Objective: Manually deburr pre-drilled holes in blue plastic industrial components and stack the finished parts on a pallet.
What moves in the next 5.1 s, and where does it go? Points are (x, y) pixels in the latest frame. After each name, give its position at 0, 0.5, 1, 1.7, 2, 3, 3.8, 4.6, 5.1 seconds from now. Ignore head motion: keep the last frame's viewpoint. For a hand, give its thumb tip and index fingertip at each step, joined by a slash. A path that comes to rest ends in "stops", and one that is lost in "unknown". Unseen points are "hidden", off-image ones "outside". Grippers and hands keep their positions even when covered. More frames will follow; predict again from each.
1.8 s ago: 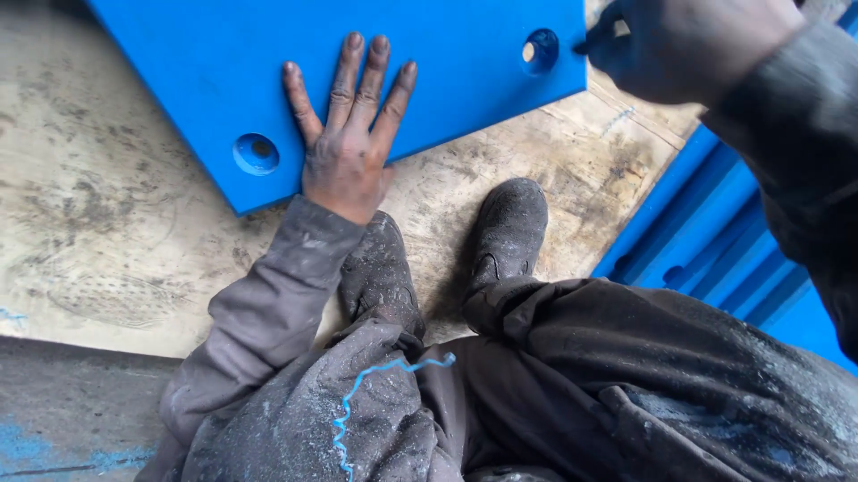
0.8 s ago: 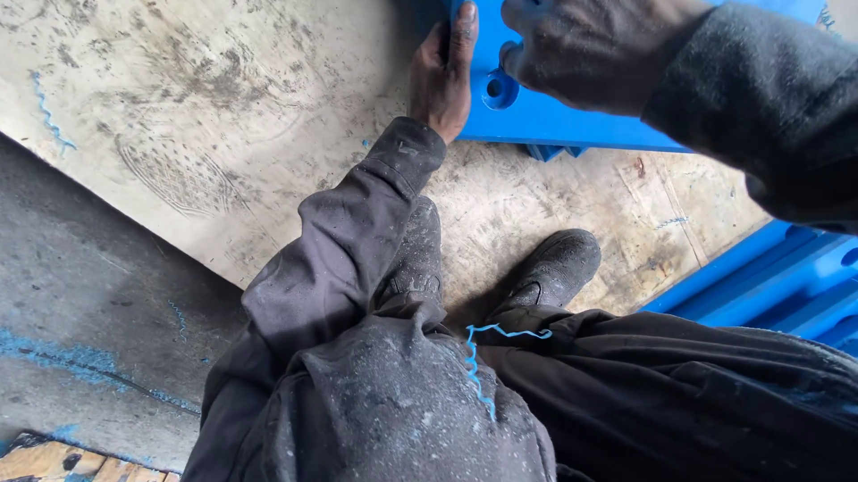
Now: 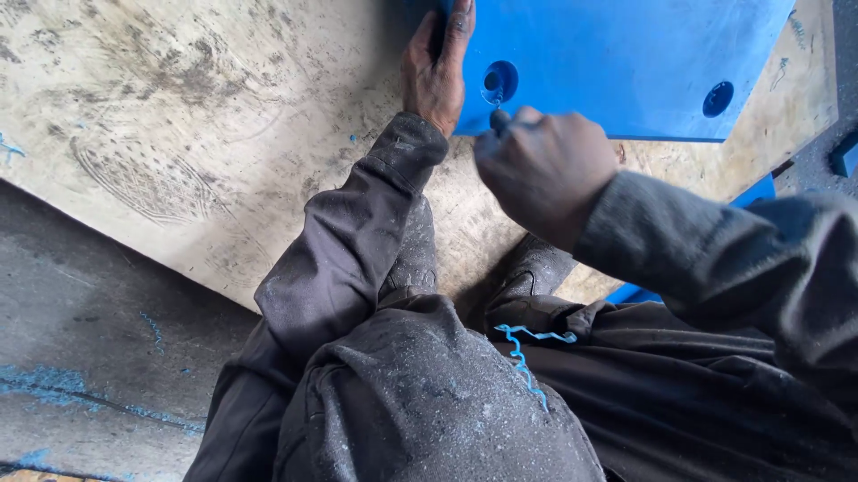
black-handled deburring tool: (501, 123) (535, 59) (808, 120) (831, 78) (778, 51) (651, 72) (664, 95) (667, 62) outside
blue plastic plate with corner holes: (617, 47) (602, 47) (636, 7) outside outside (573, 34) (589, 47) (594, 41) outside
left hand: (460, 15)/(472, 5) (449, 11)/(457, 12) (476, 83)/(450, 71) (400, 102)/(368, 78) (452, 88)/(431, 79) (560, 57)/(552, 37) (556, 52)/(551, 40) (566, 52)/(560, 39) (498, 28)/(471, 4)
right hand: (512, 154)/(504, 134) (543, 65)/(546, 53) (759, 139)/(771, 143) (791, 84)/(823, 75) (754, 63)/(738, 74) (682, 92)/(673, 66) (685, 121)/(677, 86) (674, 74)/(677, 58) outside

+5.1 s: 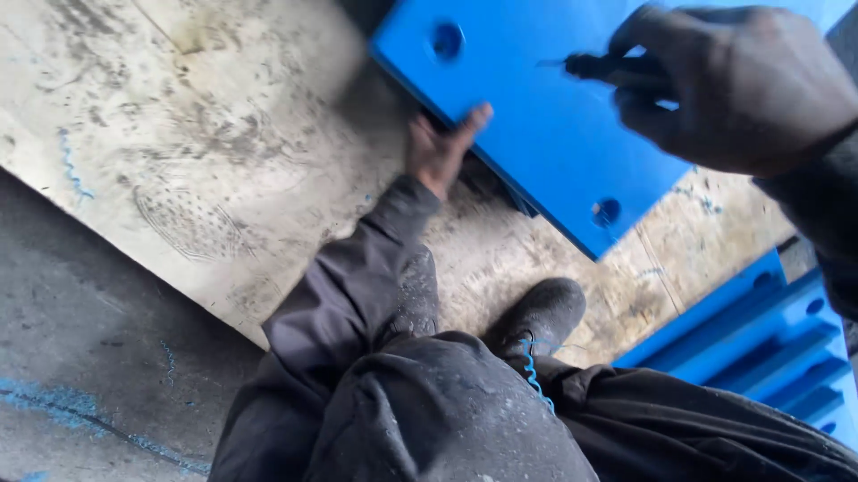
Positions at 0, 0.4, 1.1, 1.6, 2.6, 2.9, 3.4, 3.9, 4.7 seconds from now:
black-handled deburring tool: (619, 70) (436, 82) (478, 113) (576, 161) (721, 231) (704, 247) (762, 216) (707, 236) (677, 418)
blue plastic plate with corner holes: (590, 80) (585, 92) (591, 89) (581, 108) (670, 68) (668, 45) (632, 121) (611, 129) (724, 256)
left hand: (481, 117)/(461, 96) (495, 144)/(485, 120) (494, 147)/(481, 123) (502, 148)/(488, 132) (460, 109)/(442, 107) (462, 160)/(439, 156) (502, 197)/(489, 194) (412, 24)/(385, 34) (695, 154)/(661, 128)
right hand: (622, 106)/(625, 61) (463, 89)/(445, 65) (513, 134)/(501, 94) (476, 104)/(469, 83) (711, 232)/(710, 242) (688, 249)/(686, 256) (754, 223)/(732, 237) (708, 239)/(688, 241) (681, 423)/(664, 412)

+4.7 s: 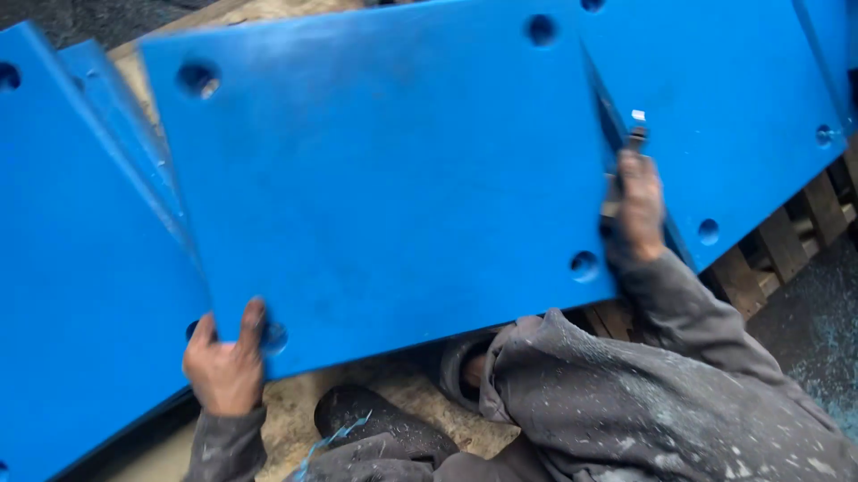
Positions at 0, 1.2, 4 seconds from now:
black-handled deburring tool: (630, 154) (476, 176) hidden
left hand: (261, 302)/(251, 312) (165, 462)/(112, 457) unknown
right hand: (634, 156)/(622, 164) (454, 166)/(463, 175) (273, 280)/(277, 278)

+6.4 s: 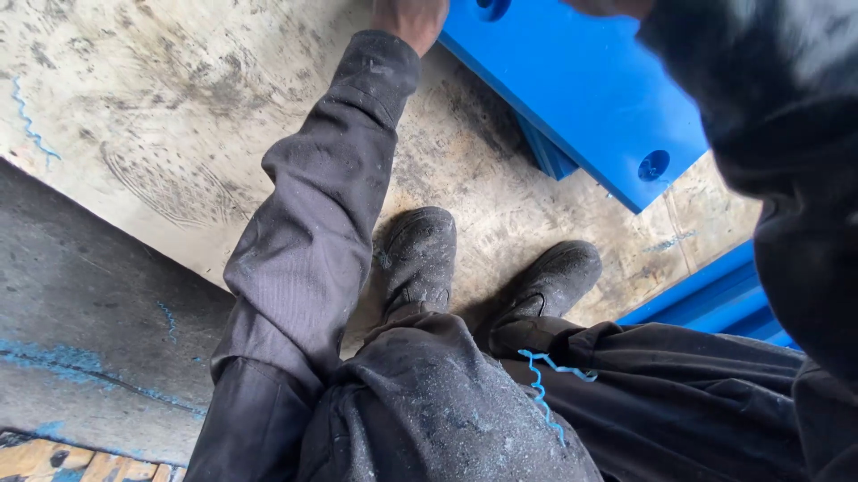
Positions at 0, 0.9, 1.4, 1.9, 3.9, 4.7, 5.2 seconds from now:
black-handled deburring tool: hidden outside outside (797, 169) hidden hidden hidden
blue plastic plate with corner holes: (590, 74) (667, 45) (678, 42) (634, 77) (650, 7) outside outside
left hand: outside/(425, 7) (489, 106)/(412, 94) (531, 231)/(491, 172) (527, 227)/(466, 162) (530, 195)/(461, 153) (531, 190)/(462, 140) (535, 199)/(462, 135)
right hand: (522, 33)/(519, 17) outside/(857, 188) outside (801, 182)/(809, 171) outside outside unknown

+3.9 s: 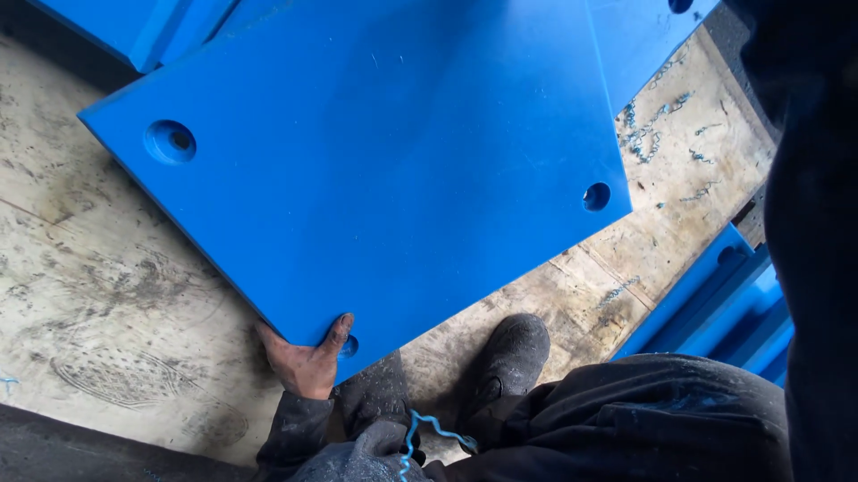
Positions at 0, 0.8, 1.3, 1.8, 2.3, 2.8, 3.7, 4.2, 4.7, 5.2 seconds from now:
black-handled deburring tool: hidden hidden hidden hidden (691, 195) (616, 288) (831, 381) (801, 368) (768, 353) (732, 336)
blue plastic plate with corner holes: (375, 154) (360, 139) (359, 142) (365, 145) (440, 168) (568, 208) outside outside hidden hidden
blue plastic plate with corner holes: (101, 20) (101, 20) (101, 20) (101, 20) (101, 20) (101, 20) hidden hidden outside outside
left hand: (345, 319)/(284, 295) (348, 312)/(279, 285) (349, 322)/(272, 284) (351, 321)/(274, 287) (274, 279)/(255, 271) (307, 264)/(307, 249) (633, 338)/(601, 294) (662, 369)/(703, 330) (175, 19)/outside (346, 164)/(337, 112)
right hand: (516, 7)/(527, 6) (541, 38)/(557, 38) unknown

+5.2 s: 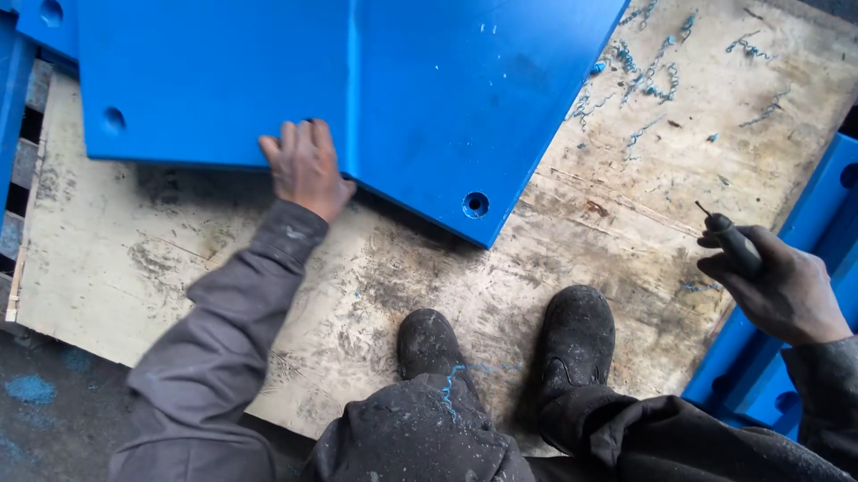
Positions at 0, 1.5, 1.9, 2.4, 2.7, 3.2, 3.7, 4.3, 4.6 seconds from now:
black-handled deburring tool: (735, 245) (551, 193) (544, 176) (556, 206) (543, 188) (550, 166) (413, 195) (407, 185) (425, 222)
blue plastic plate with corner holes: (214, 60) (432, 187) (434, 186) (437, 184) (435, 189) (444, 184) (456, 160) (428, 165) (433, 164)
left hand: (345, 177)/(323, 140) (374, 193)/(342, 179) (378, 191)/(344, 171) (369, 178)/(343, 174) (368, 189)/(342, 167) (361, 189)/(358, 182) (393, 174)/(384, 175) (383, 178)/(386, 173) (387, 177)/(395, 183)
right hand: (706, 270)/(715, 233) (573, 190)/(556, 183) (562, 176)/(562, 166) (570, 219)/(569, 199) (548, 177)/(540, 174) (550, 174)/(553, 169) (429, 193)/(408, 194) (420, 186)/(416, 184) (434, 234)/(436, 221)

